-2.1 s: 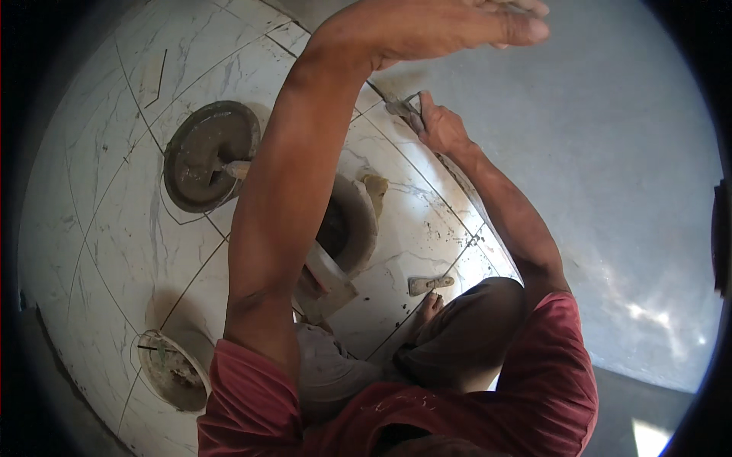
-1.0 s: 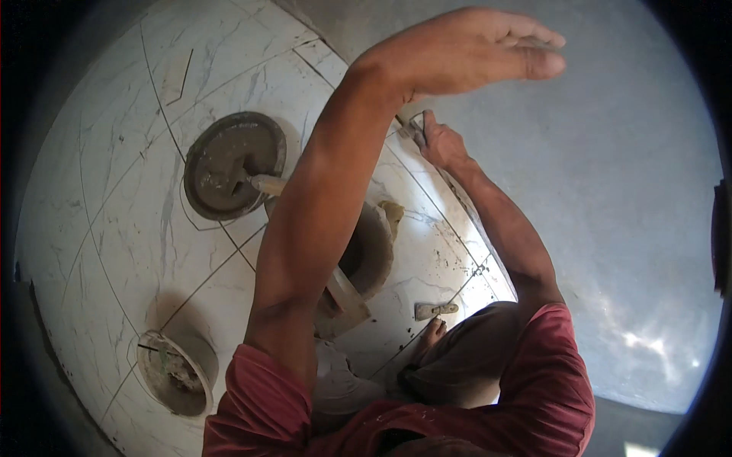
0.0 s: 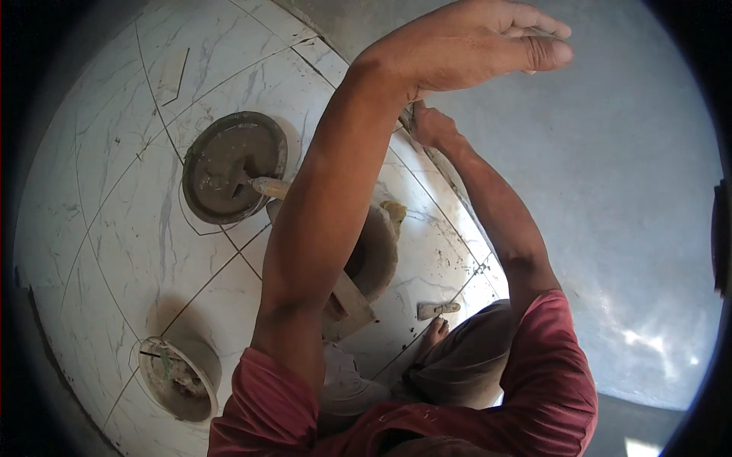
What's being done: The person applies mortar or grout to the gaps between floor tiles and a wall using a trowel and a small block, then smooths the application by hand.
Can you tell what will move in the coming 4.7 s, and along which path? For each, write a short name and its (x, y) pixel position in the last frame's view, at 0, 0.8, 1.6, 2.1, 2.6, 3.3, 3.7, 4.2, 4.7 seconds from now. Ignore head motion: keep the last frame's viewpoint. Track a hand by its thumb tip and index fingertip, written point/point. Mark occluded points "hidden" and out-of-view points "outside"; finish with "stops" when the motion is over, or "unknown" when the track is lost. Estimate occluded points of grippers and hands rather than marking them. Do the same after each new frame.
hatchet with wooden handle: (409, 117) (420, 118) (450, 158) (466, 203) (447, 180) (434, 164) (435, 155) (419, 132) (393, 100)
left hand: (600, 56)/(570, 30) (604, 29)/(562, 10) (420, 140)/(410, 131) (367, 147)/(372, 132) (359, 143)/(363, 124) stops
right hand: (418, 117)/(422, 103) (424, 117)/(437, 103) (454, 163)/(460, 147) (466, 221)/(469, 211) (452, 200)/(455, 189) (441, 180)/(443, 172) (439, 171)/(444, 160) (416, 147)/(423, 130) (395, 114)/(401, 103)

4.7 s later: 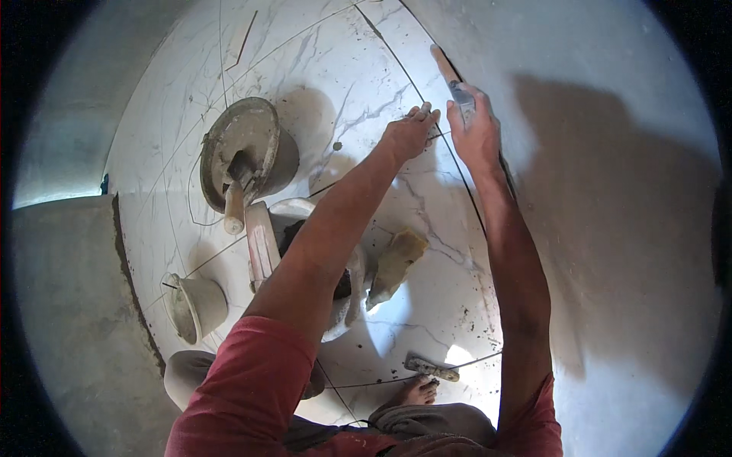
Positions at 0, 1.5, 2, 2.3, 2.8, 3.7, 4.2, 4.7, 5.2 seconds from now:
hatchet with wooden handle: (454, 85) (494, 346) (531, 304) (515, 237) (527, 253) (554, 345) (566, 362) (558, 371) (553, 397)
right hand: (454, 106)/(467, 90) (485, 377)/(504, 363) (514, 333)/(540, 314) (506, 264)/(525, 243) (519, 280)/(538, 263) (559, 354)/(587, 333) (565, 376)/(596, 354) (566, 384)/(587, 369) (556, 415)/(566, 403)

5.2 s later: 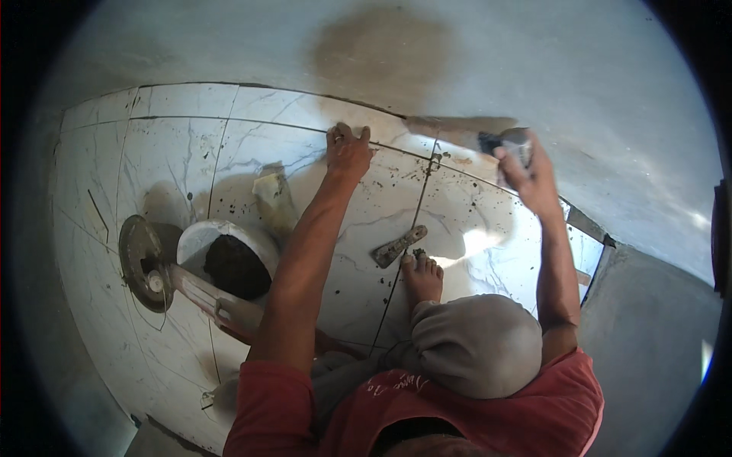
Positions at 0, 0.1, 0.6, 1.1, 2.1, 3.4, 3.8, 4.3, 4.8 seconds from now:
hatchet with wooden handle: (477, 139) (463, 144) (461, 149) (455, 145) (360, 105) (398, 131) (401, 125) (410, 128) (413, 127)
left hand: (370, 148)/(363, 124) (367, 149)/(360, 125) (377, 153)/(369, 124) (373, 149)/(361, 125) (52, 160)/(73, 125) (236, 124)/(230, 109) (244, 126)/(230, 109) (243, 126)/(234, 108) (244, 127)/(236, 113)
right hand: (495, 142)/(502, 132) (485, 149)/(493, 138) (484, 154)/(490, 141) (474, 143)/(479, 131) (366, 81)/(364, 65) (416, 124)/(415, 106) (424, 120)/(420, 99) (432, 123)/(430, 103) (434, 123)/(434, 104)

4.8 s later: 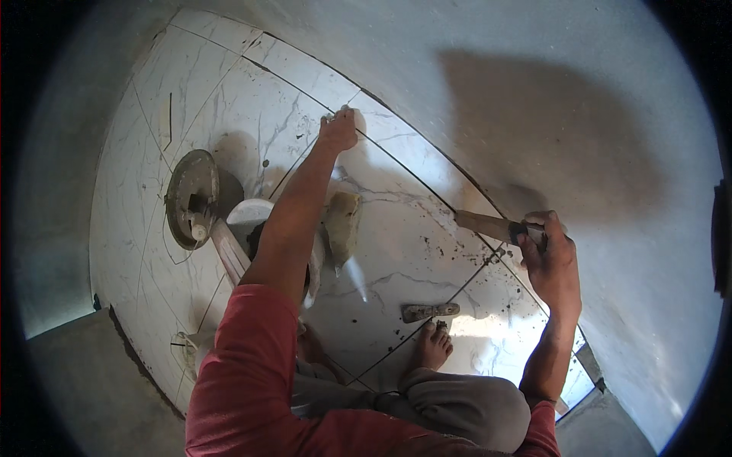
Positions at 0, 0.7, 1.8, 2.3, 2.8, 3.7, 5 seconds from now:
hatchet with wooden handle: (506, 230) (504, 230) (507, 234) (527, 252) (523, 242) (481, 193) (439, 268)
left hand: (348, 127)/(346, 108) (332, 125)/(337, 106) (415, 194)/(434, 173) (421, 200)/(433, 182) (421, 196)/(433, 181) (422, 201)/(437, 183) (414, 204)/(437, 186)
right hand: (524, 235)/(532, 219) (524, 235)/(533, 219) (525, 239)/(537, 222) (540, 269)/(555, 254) (535, 256)/(544, 242) (501, 210)/(509, 194) (470, 284)/(477, 279)

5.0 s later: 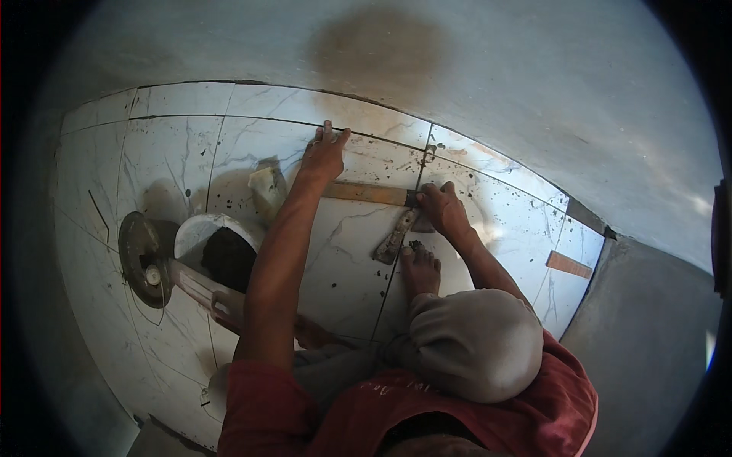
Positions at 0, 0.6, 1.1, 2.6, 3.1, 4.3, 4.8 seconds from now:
left hand: (332, 152)/(345, 126) (272, 119)/(276, 109) (343, 115)/(348, 110) (455, 180)/(451, 154) (458, 182)/(451, 154) (299, 162)/(299, 156) (303, 167)/(309, 155)
right hand: (422, 195)/(427, 188) (427, 199)/(430, 183) (439, 198)/(432, 175) (554, 197)/(560, 193) (554, 195)/(558, 193) (546, 226)/(539, 221) (386, 311)/(370, 310)

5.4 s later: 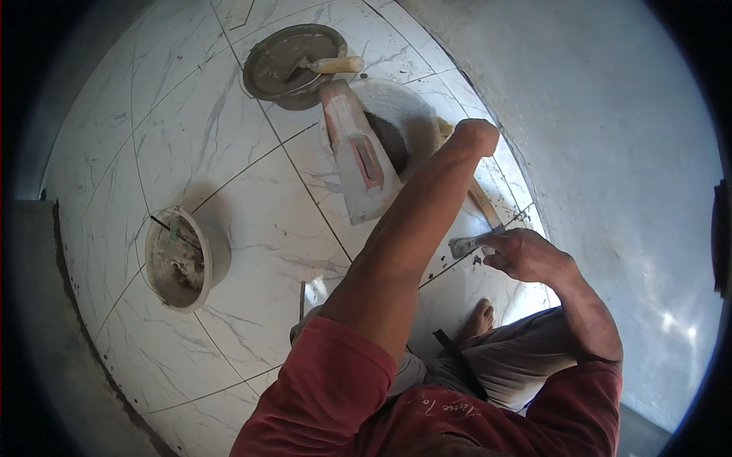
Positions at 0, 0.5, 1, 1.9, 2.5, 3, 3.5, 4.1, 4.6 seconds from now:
left hand: (483, 144)/(483, 143) (474, 149)/(471, 146) (463, 151)/(458, 145) (476, 159)/(475, 141) (463, 137)/(460, 119) (462, 137)/(460, 121) (465, 140)/(460, 130) (529, 165)/(519, 161) (190, 386)/(187, 389)
right hand: (492, 261)/(485, 242) (489, 269)/(480, 249) (480, 282)/(474, 263) (519, 321)/(502, 294) (540, 305)/(526, 282) (537, 302)/(527, 286) (529, 315)/(514, 288) (498, 316)/(487, 298) (475, 335)/(467, 323)

